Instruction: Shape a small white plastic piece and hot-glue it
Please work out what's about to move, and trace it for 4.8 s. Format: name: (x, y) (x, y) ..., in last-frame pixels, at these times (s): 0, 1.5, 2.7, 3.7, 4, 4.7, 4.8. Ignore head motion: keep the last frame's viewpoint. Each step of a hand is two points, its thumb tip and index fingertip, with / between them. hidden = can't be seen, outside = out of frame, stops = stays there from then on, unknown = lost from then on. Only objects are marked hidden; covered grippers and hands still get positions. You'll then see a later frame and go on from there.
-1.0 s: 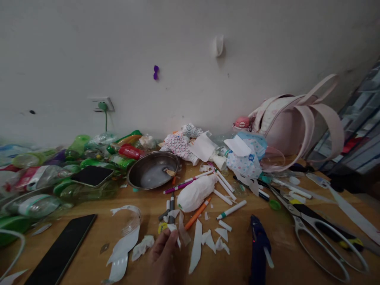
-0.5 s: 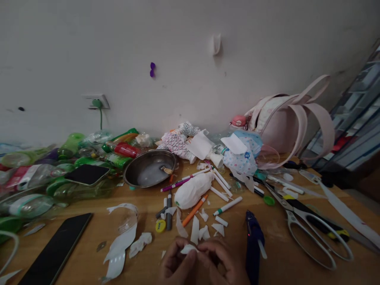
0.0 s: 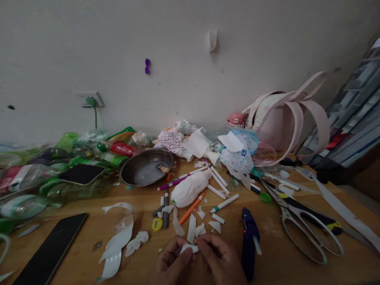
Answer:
small white plastic piece: (189, 249) (190, 244) (190, 241) (193, 244) (188, 248) stops
right hand: (199, 240)/(194, 244) (194, 238)/(193, 248) (196, 240)/(195, 246) (193, 245)/(191, 244) (191, 247)/(194, 248) (191, 248)/(193, 255) (191, 248)/(193, 257)

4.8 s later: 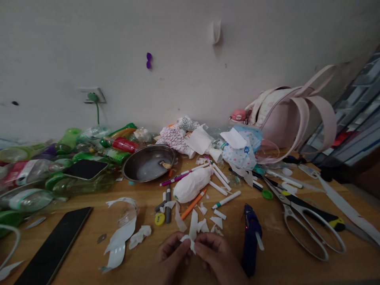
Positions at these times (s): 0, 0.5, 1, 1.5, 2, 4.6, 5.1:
small white plastic piece: (189, 241) (188, 241) (192, 245) (191, 248) (191, 243) (206, 228) (206, 228)
left hand: (190, 239)/(188, 247) (189, 239)/(184, 236) (189, 242)/(191, 246) (190, 239)/(189, 249) (188, 243)/(189, 247) (209, 229)/(205, 238) (209, 227)/(204, 235)
right hand: (194, 243)/(195, 251) (193, 244)/(195, 250) (198, 243)/(197, 248) (195, 250)/(191, 251) (195, 240)/(193, 247) unknown

